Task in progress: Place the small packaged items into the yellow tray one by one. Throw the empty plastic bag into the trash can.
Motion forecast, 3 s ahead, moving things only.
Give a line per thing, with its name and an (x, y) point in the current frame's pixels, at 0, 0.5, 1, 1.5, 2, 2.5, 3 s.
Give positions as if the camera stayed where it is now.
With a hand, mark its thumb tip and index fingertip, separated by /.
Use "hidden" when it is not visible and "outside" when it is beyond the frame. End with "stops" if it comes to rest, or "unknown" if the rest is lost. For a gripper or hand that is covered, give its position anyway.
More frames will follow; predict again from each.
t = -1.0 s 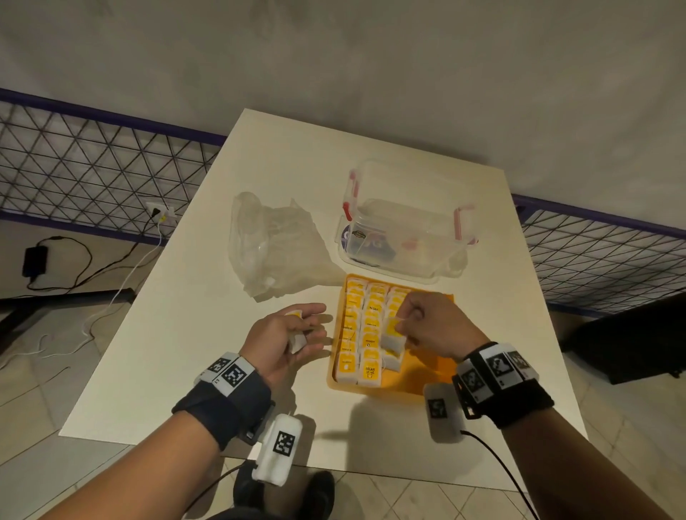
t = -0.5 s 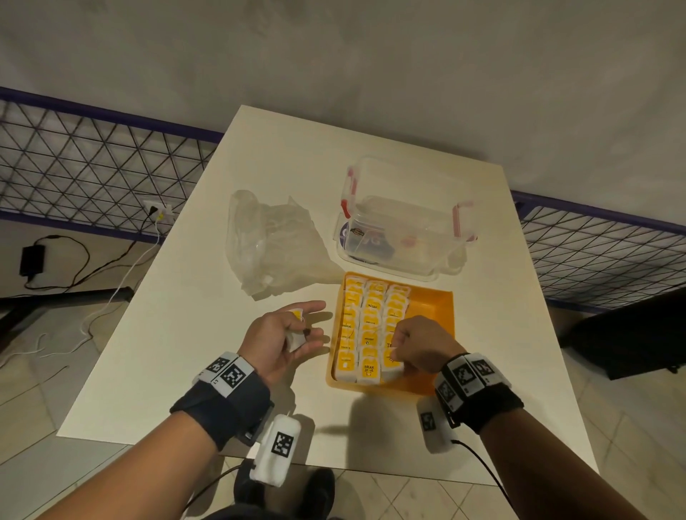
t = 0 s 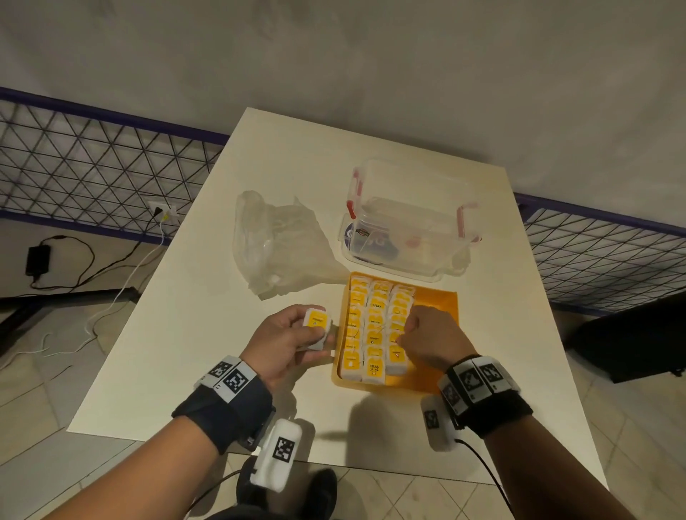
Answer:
small yellow and white packet: (316, 326) (345, 323) (404, 340) (402, 371) (398, 370) hidden hidden
empty translucent plastic bag: (282, 247) (282, 247) (282, 247) (282, 247) (282, 247) (282, 247) (239, 239)
left hand: (323, 332)/(327, 315) (343, 336)/(338, 310) (320, 357)/(322, 344) (315, 355)/(317, 342) (304, 347)/(306, 336) (223, 235)/(212, 229) (226, 245)/(222, 230)
right hand: (402, 335)/(408, 333) (346, 315)/(350, 317) (408, 338)/(418, 341) (408, 371)/(405, 368) (399, 368)/(408, 358) (304, 272)/(310, 238) (237, 292)/(219, 277)

